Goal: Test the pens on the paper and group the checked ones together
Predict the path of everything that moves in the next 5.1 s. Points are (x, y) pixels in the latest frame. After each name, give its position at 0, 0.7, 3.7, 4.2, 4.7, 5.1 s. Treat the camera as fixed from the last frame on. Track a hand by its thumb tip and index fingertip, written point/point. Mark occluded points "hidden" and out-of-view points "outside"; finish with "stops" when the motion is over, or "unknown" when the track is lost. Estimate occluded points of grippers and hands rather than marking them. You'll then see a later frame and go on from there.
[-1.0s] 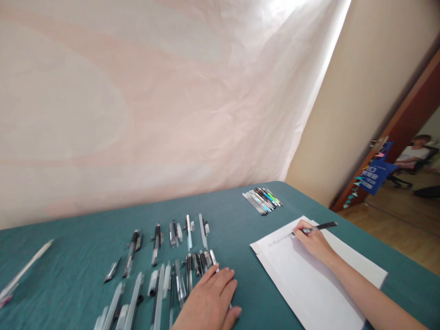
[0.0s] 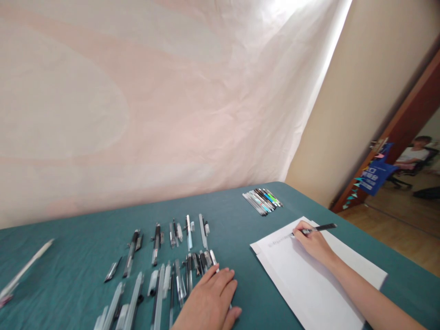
black pen: (316, 229) (318, 229) (243, 203) (240, 210) stops
right hand: (296, 231)/(298, 236) (297, 231)/(300, 237) (245, 206)/(247, 205) (203, 225)/(205, 220) (195, 231)/(200, 224) (200, 230)/(204, 229)

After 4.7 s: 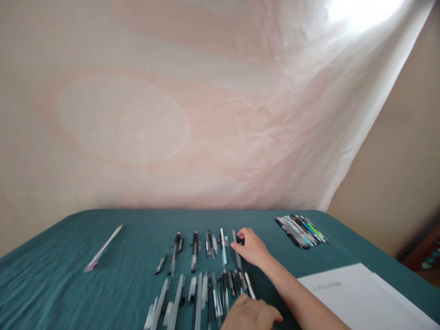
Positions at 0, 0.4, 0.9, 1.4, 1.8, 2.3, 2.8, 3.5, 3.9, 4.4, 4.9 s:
translucent gray pen: (236, 249) (238, 244) (244, 243) (251, 240) (247, 243) (243, 261) (252, 265) (255, 270) (250, 273) (250, 269) (251, 267)
thin black ink refill: hidden hidden hidden (247, 240) (246, 237) (229, 249) (213, 230) (227, 243) (240, 253) (218, 234) (214, 221)
right hand: (235, 244)/(239, 238) (239, 244)/(242, 243) (245, 244)/(245, 247) (248, 235)/(248, 241) (244, 229)/(245, 238) (236, 251)/(239, 261) (241, 259)/(251, 274) (239, 265)/(250, 277) (239, 266)/(243, 273) (240, 269)/(244, 278) (242, 268)/(244, 276)

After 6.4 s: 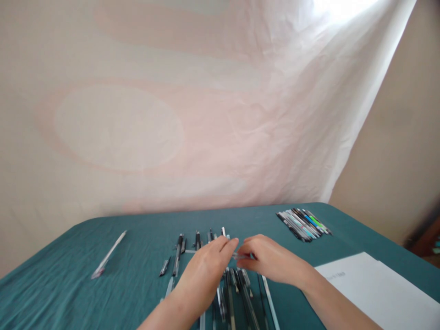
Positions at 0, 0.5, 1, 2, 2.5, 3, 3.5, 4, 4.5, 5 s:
translucent gray pen: (239, 256) (238, 248) (250, 254) (236, 247) (238, 249) (242, 249) (245, 252) stops
small black pen end plug: hidden hidden hidden (250, 240) (250, 241) (254, 228) (257, 233) (259, 236) stops
left hand: (217, 265)/(241, 246) (216, 248)/(237, 228) (228, 242)/(219, 213) (239, 257)/(243, 247) (241, 260)/(244, 249) (240, 261)/(246, 252) (241, 265)/(249, 256) (242, 264)/(251, 255) (241, 261)/(251, 251) (241, 261)/(250, 251)
right hand: (241, 263)/(250, 271) (240, 259)/(248, 267) (240, 253)/(248, 263) (255, 241)/(246, 242) (253, 244)/(249, 245) (258, 228)/(254, 228) (263, 233)/(259, 237) (266, 236)/(260, 238) (268, 237)/(262, 238) (264, 237)/(260, 237)

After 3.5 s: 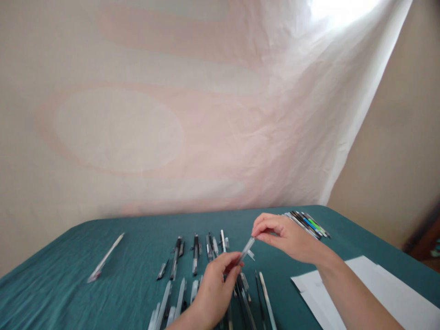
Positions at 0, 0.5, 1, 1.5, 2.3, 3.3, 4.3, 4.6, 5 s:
left hand: (239, 269)/(247, 260) (240, 267)/(249, 258) (239, 264)/(249, 254) (239, 265)/(248, 254) (234, 261)/(242, 251) (239, 263)/(242, 253) stops
right hand: (261, 236)/(256, 241) (264, 240)/(258, 241) (266, 241)/(260, 241) (262, 241)/(258, 241) (255, 232)/(255, 238) (253, 229)/(254, 239) (253, 227)/(257, 239) (252, 229)/(260, 243) (252, 231)/(261, 245)

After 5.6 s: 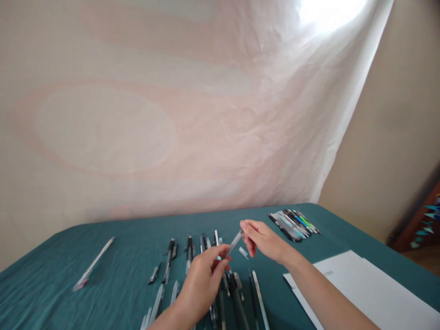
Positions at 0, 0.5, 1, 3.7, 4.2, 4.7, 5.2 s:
translucent gray pen: (232, 247) (259, 238) (351, 253) (367, 264) (372, 265) (349, 263) (253, 256)
small black pen end plug: hidden hidden (378, 251) (391, 261) (397, 262) (376, 279) hidden
left hand: (227, 260)/(233, 250) (245, 292)/(247, 265) outside unknown
right hand: (242, 225)/(247, 243) (251, 230)/(247, 241) (329, 251)/(329, 253) (347, 265)/(351, 272) (349, 264)/(352, 271) (326, 255)/(320, 254) (244, 253)/(244, 247)

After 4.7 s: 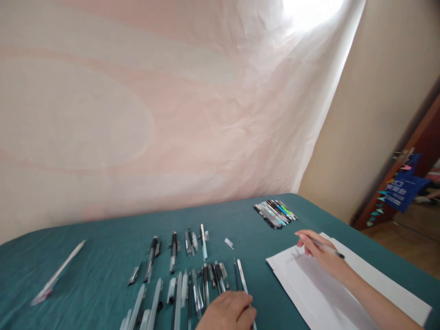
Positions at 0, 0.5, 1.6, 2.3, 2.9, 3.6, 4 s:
translucent gray pen: (320, 245) (237, 247) (243, 250) (239, 256) (237, 248) (228, 242) (217, 244)
clear pen cap: (229, 243) (227, 242) (208, 254) (215, 257) (221, 268) (212, 256) (198, 245)
small black pen end plug: (342, 256) hidden (267, 250) (265, 254) (257, 229) (252, 224) hidden
left hand: (256, 328)/(256, 315) (225, 278)/(232, 275) (203, 250)/(205, 250) (208, 254)/(212, 259) (217, 268)/(222, 288) (207, 255)/(215, 278) (195, 243)/(201, 260)
right hand: (302, 239)/(297, 239) (229, 245)/(228, 239) (232, 240)/(221, 250) (225, 250)/(224, 259) (225, 242)/(227, 261) (227, 232)/(225, 244) (241, 243)/(239, 247)

